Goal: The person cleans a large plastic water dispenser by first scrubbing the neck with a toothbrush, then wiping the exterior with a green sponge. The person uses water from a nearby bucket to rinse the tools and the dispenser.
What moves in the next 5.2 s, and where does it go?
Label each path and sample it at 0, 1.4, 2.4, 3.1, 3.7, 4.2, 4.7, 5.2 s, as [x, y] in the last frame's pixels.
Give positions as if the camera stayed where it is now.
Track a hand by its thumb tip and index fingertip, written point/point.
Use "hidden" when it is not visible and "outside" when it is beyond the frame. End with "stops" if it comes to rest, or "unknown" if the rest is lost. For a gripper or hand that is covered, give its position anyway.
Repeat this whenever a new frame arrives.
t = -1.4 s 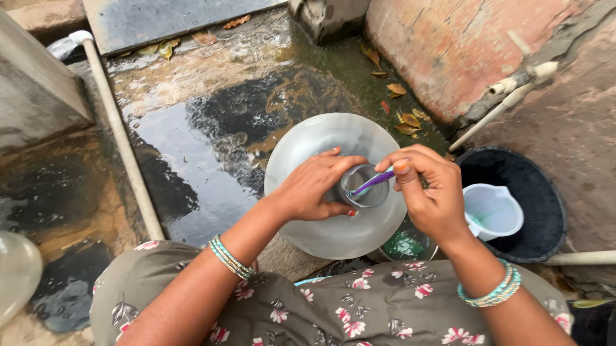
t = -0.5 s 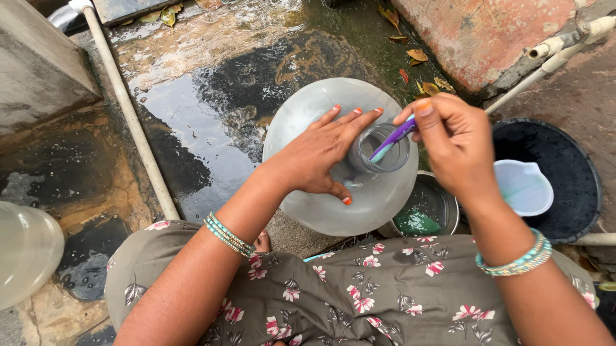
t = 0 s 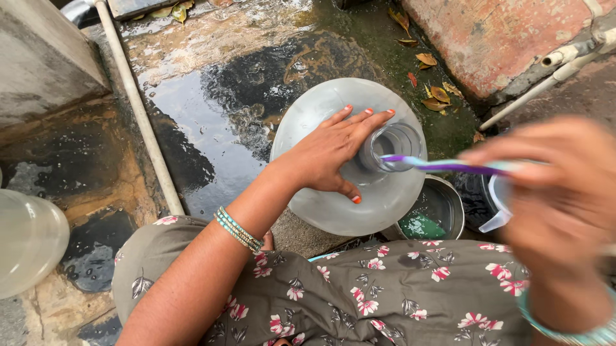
purple and teal toothbrush: [452, 166] [412, 156] [407, 161] [369, 165] [394, 152] [422, 145] [455, 167] [499, 183]
large clear plastic water dispenser with blue tap: [347, 157] [352, 160] [351, 164] [342, 164] [356, 167] [357, 164] [355, 158] [355, 158]
left hand: [351, 204]/[389, 110] [366, 198]/[391, 127] [394, 191]/[390, 136] [366, 181]/[368, 136] [390, 191]/[386, 142] [396, 183]/[391, 131] [386, 179]/[384, 129] [383, 177]/[385, 130]
right hand: [502, 155]/[480, 161] [424, 123]/[417, 138] [429, 153]/[421, 155] [376, 176]/[369, 157] [401, 153]/[395, 148] [437, 136]/[425, 139] [497, 166]/[474, 167] [575, 186]/[512, 180]

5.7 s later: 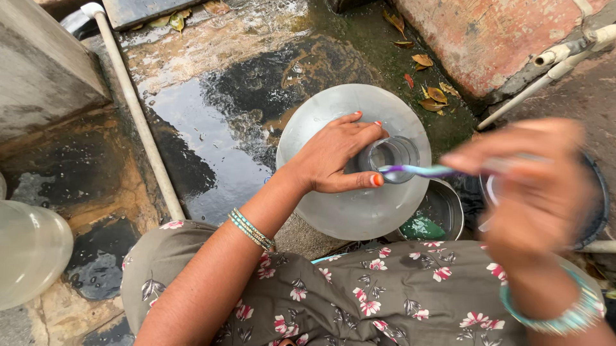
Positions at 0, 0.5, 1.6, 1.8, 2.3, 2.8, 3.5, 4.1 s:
purple and teal toothbrush: [448, 170] [414, 166] [403, 177] [414, 160] [428, 148] [409, 144] [446, 150] [439, 159]
large clear plastic water dispenser with blue tap: [353, 161] [355, 165] [359, 173] [359, 169] [358, 161] [346, 162] [350, 163] [345, 161]
left hand: [379, 185]/[382, 133] [384, 194]/[389, 143] [405, 214]/[411, 164] [408, 203]/[413, 139] [398, 208]/[406, 121] [373, 182]/[397, 131] [398, 187]/[411, 150] [383, 180]/[395, 148]
right hand: [504, 170]/[488, 167] [437, 148]/[422, 154] [402, 152]/[404, 162] [425, 137]/[416, 151] [460, 125]/[438, 133] [432, 128]/[414, 135] [494, 114]/[472, 125] [509, 143]/[486, 144]

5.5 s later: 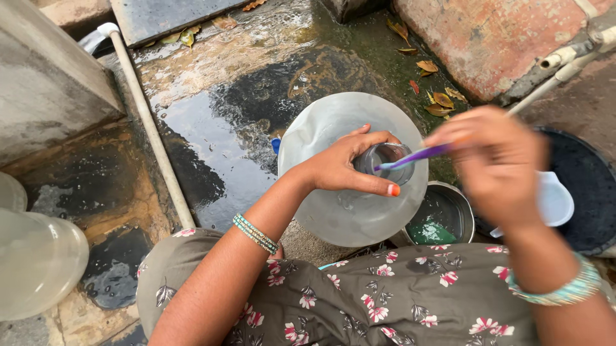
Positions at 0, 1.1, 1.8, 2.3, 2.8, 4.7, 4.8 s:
purple and teal toothbrush: [424, 154] [481, 201] [449, 191] [478, 202] [469, 191] [394, 167] [394, 168]
large clear plastic water dispenser with blue tap: [352, 169] [354, 173] [360, 175] [366, 176] [365, 174] [363, 168] [363, 168]
left hand: [393, 194]/[401, 158] [389, 199]/[401, 166] [393, 197]/[408, 163] [397, 197]/[411, 167] [394, 192]/[409, 159] unknown
right hand: [456, 140]/[447, 148] [595, 209]/[521, 200] [500, 189]/[470, 189] [549, 195]/[503, 195] [552, 181]/[510, 189] [409, 167]/[402, 167] [409, 167]/[402, 167]

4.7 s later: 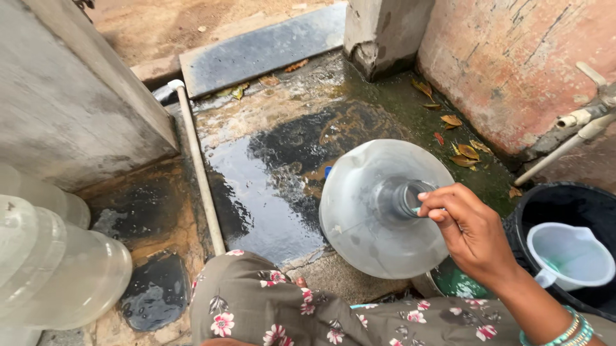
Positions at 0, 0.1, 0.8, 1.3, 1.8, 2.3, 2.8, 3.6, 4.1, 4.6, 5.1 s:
purple and teal toothbrush: [417, 210] [417, 211] [412, 213] [442, 218] [469, 212] [494, 227] [422, 217] [437, 205] [440, 189] [428, 208] [431, 222]
large clear plastic water dispenser with blue tap: [387, 209] [387, 209] [387, 209] [390, 216] [390, 212] [390, 213] [386, 215] [384, 213] [382, 211] [383, 217] [387, 224]
right hand: [431, 211]/[425, 210] [431, 210]/[425, 210] [433, 217]/[422, 212] [450, 213]/[444, 211] [535, 215]/[520, 209] [536, 200]/[513, 202] [432, 207]/[427, 209] [456, 200]/[446, 198] [455, 174]/[447, 173] [441, 189]/[429, 196] [425, 229]/[429, 229]

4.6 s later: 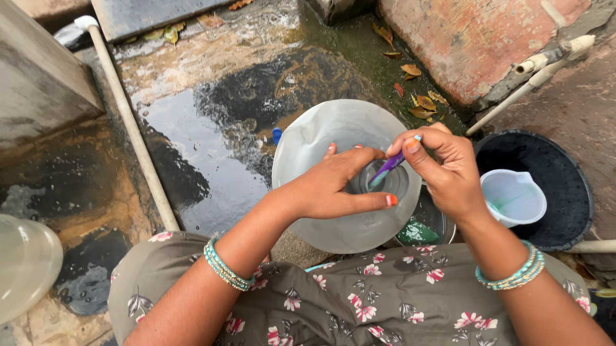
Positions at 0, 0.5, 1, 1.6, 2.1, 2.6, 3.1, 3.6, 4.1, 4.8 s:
purple and teal toothbrush: [392, 163] [396, 178] [415, 145] [490, 151] [468, 148] [462, 154] [400, 149] [399, 149] [434, 150] [400, 148]
large clear plastic water dispenser with blue tap: [346, 176] [350, 183] [351, 170] stops
left hand: [389, 205]/[385, 158] [399, 228]/[404, 176] [416, 189]/[396, 151] [422, 186]/[397, 144] [360, 197]/[389, 134] [376, 193]/[386, 138] [346, 200]/[373, 123] [342, 215]/[375, 136] [361, 199]/[376, 138] [355, 207]/[374, 137]
right hand: [405, 143]/[393, 151] [389, 187]/[393, 186] [437, 122]/[420, 133] [535, 120]/[517, 127] [539, 123]/[521, 129] [509, 123]/[488, 136] [420, 134]/[409, 134] [417, 132]/[409, 138] [477, 128]/[461, 134] [422, 131]/[413, 133]

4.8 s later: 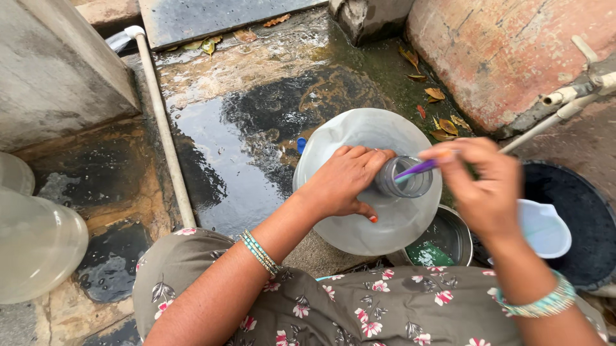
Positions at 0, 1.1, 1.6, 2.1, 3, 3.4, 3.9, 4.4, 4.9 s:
purple and teal toothbrush: [420, 168] [415, 168] [456, 175] [449, 192] [402, 175] [406, 183] [441, 191] [425, 182] [398, 182]
large clear plastic water dispenser with blue tap: [368, 182] [366, 180] [368, 187] [368, 187] [362, 181] [352, 195] stops
left hand: [370, 223]/[394, 156] [391, 201]/[388, 151] [392, 212]/[392, 162] [389, 207]/[388, 157] [384, 197]/[381, 149] [379, 224]/[396, 177] [402, 230]/[405, 181] [397, 228]/[398, 181] [393, 224]/[394, 178]
right hand: [443, 153]/[433, 155] [439, 154]/[429, 158] [518, 144]/[493, 159] [472, 181]/[464, 177] [414, 171]/[404, 166] [409, 178]/[407, 176] [466, 176]/[450, 172] [445, 172]/[433, 166] [411, 180]/[404, 177]

